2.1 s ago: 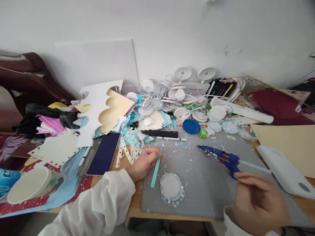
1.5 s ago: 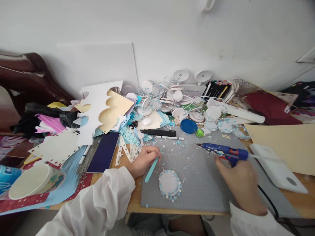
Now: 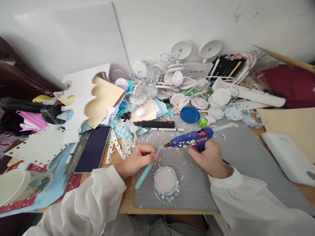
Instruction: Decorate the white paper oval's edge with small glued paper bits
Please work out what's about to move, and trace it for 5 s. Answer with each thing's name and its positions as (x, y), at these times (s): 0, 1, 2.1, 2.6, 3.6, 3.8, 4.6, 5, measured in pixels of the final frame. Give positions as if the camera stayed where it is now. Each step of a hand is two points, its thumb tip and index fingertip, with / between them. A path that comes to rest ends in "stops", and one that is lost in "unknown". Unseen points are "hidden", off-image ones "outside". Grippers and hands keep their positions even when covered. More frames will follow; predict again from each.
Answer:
blue hot glue gun: (193, 139) hidden (240, 144) stops
teal tweezers: (147, 170) (149, 170) (180, 152) (182, 141) (176, 145) (176, 145) (175, 144) (183, 137)
white paper oval with blue and white trim: (166, 182) (166, 182) (166, 182) (166, 182) (164, 176) stops
left hand: (158, 157)/(151, 165) (157, 153)/(154, 164) (153, 145)/(153, 161) (158, 183)/(152, 190) (161, 168)/(156, 172) stops

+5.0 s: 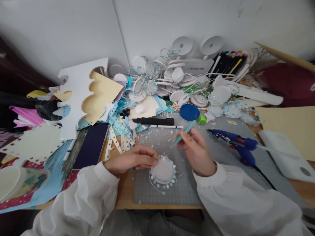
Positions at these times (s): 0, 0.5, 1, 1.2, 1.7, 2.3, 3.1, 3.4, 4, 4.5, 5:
teal tweezers: (183, 134) (192, 127) (189, 129) (187, 130) (185, 130) (184, 130) (180, 134) (171, 138) (185, 129) (183, 130) (174, 142)
left hand: (159, 164)/(154, 169) (156, 162)/(153, 168) (118, 138)/(114, 133) (105, 138)/(87, 132) (105, 138)/(86, 132) (104, 139)/(87, 132) (152, 138)/(156, 140) (151, 140)/(152, 143) (148, 135)/(144, 143) (142, 132)/(140, 134) (147, 137)/(149, 135)
right hand: (182, 132)/(181, 136) (194, 121)/(190, 128) (193, 125)/(191, 126) (189, 126)/(188, 127) (186, 126)/(186, 127) (185, 126)/(185, 127) (179, 137)/(176, 134) (171, 141)/(170, 137) (182, 131)/(181, 130) (174, 133)/(178, 131) (168, 144)/(168, 143)

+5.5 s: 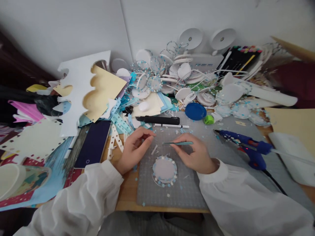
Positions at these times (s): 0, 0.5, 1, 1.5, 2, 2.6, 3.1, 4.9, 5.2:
blue hot glue gun: (249, 144) (249, 144) (249, 144) (249, 144) (249, 144) (249, 144) (249, 144) (243, 142) (247, 125)
teal tweezers: (180, 144) (189, 138) (180, 141) (182, 137) (182, 138) (184, 139) (206, 127) (142, 166) (142, 167)
left hand: (154, 136)/(155, 137) (155, 139)/(156, 138) (155, 140)/(157, 138) (163, 149)/(164, 147) (162, 146)/(162, 150) (161, 146)/(160, 152) (162, 146)/(160, 151) (155, 152)/(146, 160) (156, 155)/(148, 165)
right hand: (174, 144)/(175, 144) (179, 139)/(182, 139) (174, 142)/(175, 142) (180, 136)/(183, 137) (180, 136)/(183, 136) (179, 139)/(183, 138) (201, 128)/(206, 129) (228, 148)/(237, 144) (221, 131)/(239, 128)

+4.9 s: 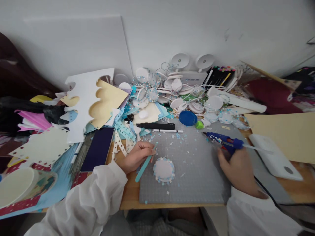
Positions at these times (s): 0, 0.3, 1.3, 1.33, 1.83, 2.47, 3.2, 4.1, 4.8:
blue hot glue gun: (228, 142) (227, 128) (187, 140) (187, 140) (187, 140) (189, 142) (228, 145) stops
teal tweezers: (145, 165) (145, 167) (146, 171) (146, 171) (147, 171) (147, 172) (151, 166) (155, 161) (181, 136)
left hand: (156, 153)/(148, 160) (157, 155)/(150, 164) (158, 161)/(146, 166) (158, 161)/(146, 166) (158, 161)/(144, 164) (157, 161)/(144, 165) (158, 151)/(149, 162) (155, 144)/(143, 154) (157, 160)/(154, 168)
right hand: (218, 149)/(225, 146) (209, 133)/(223, 131) (186, 146)/(191, 147) (186, 146)/(191, 147) (185, 145)/(190, 145) (187, 144)/(191, 142) (228, 160)/(234, 157) (154, 153)/(153, 154) (179, 136)/(180, 136)

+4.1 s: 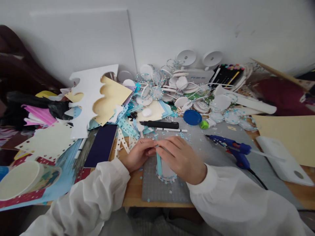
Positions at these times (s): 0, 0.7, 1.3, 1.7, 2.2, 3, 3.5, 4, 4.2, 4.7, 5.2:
teal tweezers: (158, 159) (186, 135) (182, 143) (182, 143) (181, 143) (180, 143) (184, 132) (184, 130) (183, 135) (178, 139) (177, 138)
left hand: (158, 142)/(147, 152) (160, 158)/(157, 166) (165, 159)/(156, 167) (165, 159)/(157, 166) (165, 159)/(157, 167) (165, 160)/(157, 167) (168, 163)/(160, 171) (165, 165)/(152, 170) (164, 164)/(154, 167) (162, 147)/(161, 146) (161, 144)/(158, 145)
right hand: (158, 151)/(157, 152) (184, 135)/(184, 135) (182, 143)/(181, 143) (181, 144)/(179, 144) (181, 143)/(179, 144) (180, 141)/(178, 143) (185, 133)/(187, 136) (188, 132)/(188, 130) (183, 137)/(184, 134) (176, 141)/(177, 139) (176, 140)/(177, 136)

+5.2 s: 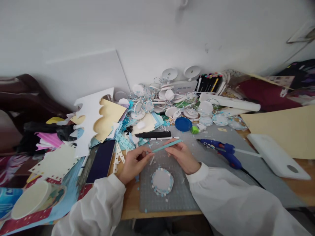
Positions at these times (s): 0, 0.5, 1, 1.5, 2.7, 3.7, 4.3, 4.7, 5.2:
teal tweezers: (166, 146) (178, 140) (177, 140) (177, 141) (176, 141) (173, 165) (174, 148) (176, 145) (177, 150)
white paper oval with blue and white trim: (162, 181) (162, 181) (162, 181) (162, 181) (162, 181) (162, 181) (159, 161) (156, 159) (155, 159)
left hand: (152, 153)/(151, 155) (149, 152)/(147, 156) (152, 145)/(150, 146) (149, 149)/(145, 152) (152, 151)/(150, 156) (149, 150)/(153, 145) (152, 152)/(156, 150) (161, 176)/(162, 148) (163, 174)/(159, 146)
right hand: (165, 148)/(166, 145) (179, 139)/(180, 139) (179, 139)/(179, 139) (178, 140)/(177, 140) (175, 141)/(177, 141) (167, 177)/(172, 177) (166, 155)/(166, 161) (166, 149)/(164, 151) (164, 154)/(164, 154)

